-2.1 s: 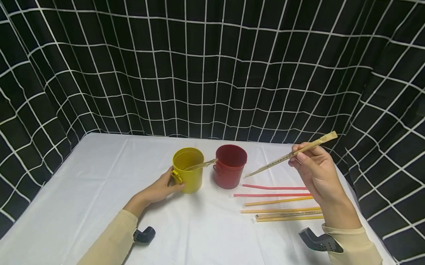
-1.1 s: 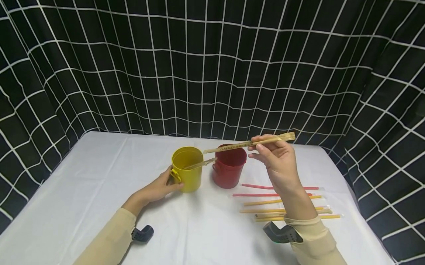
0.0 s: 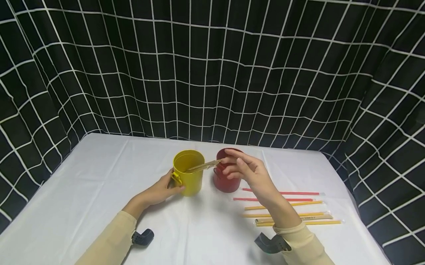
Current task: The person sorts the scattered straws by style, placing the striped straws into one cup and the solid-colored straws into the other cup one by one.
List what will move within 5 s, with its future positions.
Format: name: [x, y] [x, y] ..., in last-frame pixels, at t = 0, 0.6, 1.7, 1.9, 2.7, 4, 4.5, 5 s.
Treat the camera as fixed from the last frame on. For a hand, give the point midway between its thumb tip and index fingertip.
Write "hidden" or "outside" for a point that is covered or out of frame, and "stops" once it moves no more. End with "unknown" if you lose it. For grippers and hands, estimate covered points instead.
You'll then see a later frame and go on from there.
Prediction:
brown paper-wrapped straw: [296, 219] [296, 219] [296, 219] [296, 219] [298, 221] [296, 223] [292, 204] [303, 181]
right hand: [237, 154] [250, 153] [279, 205] [282, 211] [283, 213] [284, 215] [287, 198] [301, 173]

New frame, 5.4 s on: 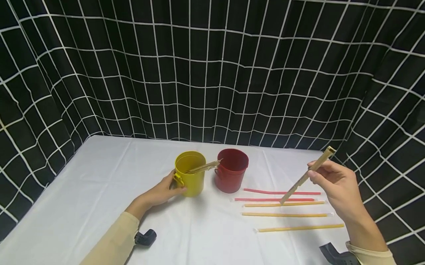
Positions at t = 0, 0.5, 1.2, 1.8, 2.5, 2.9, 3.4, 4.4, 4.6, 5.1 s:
brown paper-wrapped straw: [307, 175] [297, 158] [271, 148] [262, 144] [251, 145] [237, 151] [225, 156] [210, 166] [210, 166] [206, 166]
right hand: [308, 167] [299, 152] [278, 141] [273, 137] [265, 139] [251, 145] [239, 151] [224, 161] stops

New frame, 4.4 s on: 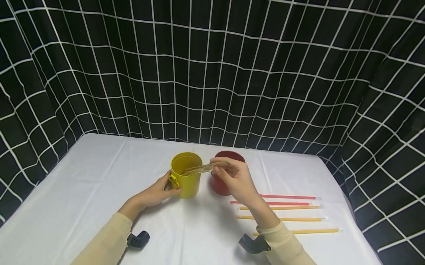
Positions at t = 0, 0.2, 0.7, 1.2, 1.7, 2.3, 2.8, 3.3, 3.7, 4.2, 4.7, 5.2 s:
right hand: [221, 163] [220, 164] [221, 162] [220, 163] [224, 160] [230, 158] [245, 150] [268, 161] [270, 170] [269, 174] [271, 177] [272, 179]

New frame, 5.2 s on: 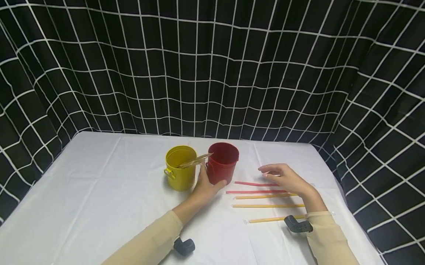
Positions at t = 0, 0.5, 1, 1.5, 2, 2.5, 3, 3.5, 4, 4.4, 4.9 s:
red straw: [273, 185] [273, 185] [273, 185] [273, 186] [274, 187] [281, 167] [299, 139] [286, 145] [255, 152] stops
right hand: [266, 170] [266, 173] [266, 175] [268, 180] [270, 181] [281, 162] [294, 141] [284, 143] [264, 153] [263, 166] [263, 184]

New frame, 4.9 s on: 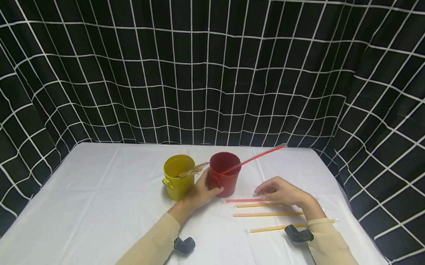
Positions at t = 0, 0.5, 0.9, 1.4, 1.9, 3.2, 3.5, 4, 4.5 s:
red straw: [266, 199] [264, 199] [265, 198] [266, 194] [257, 185] [287, 151] [293, 149] [277, 154] [265, 159]
right hand: [264, 190] [262, 194] [263, 194] [267, 190] [257, 178] [284, 149] [291, 147] [274, 152] [265, 157]

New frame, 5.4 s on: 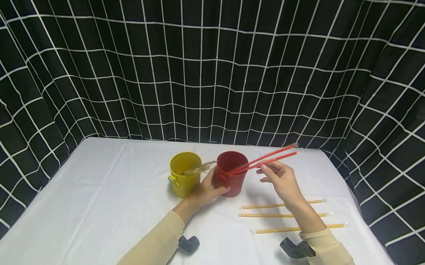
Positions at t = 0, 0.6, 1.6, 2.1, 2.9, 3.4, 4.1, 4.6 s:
yellow straw: [282, 205] [282, 205] [282, 205] [281, 205] [280, 205] [275, 195] [274, 185] [285, 170]
right hand: [264, 163] [258, 169] [269, 187] [272, 198] [270, 198] [270, 188] [272, 177] [287, 163]

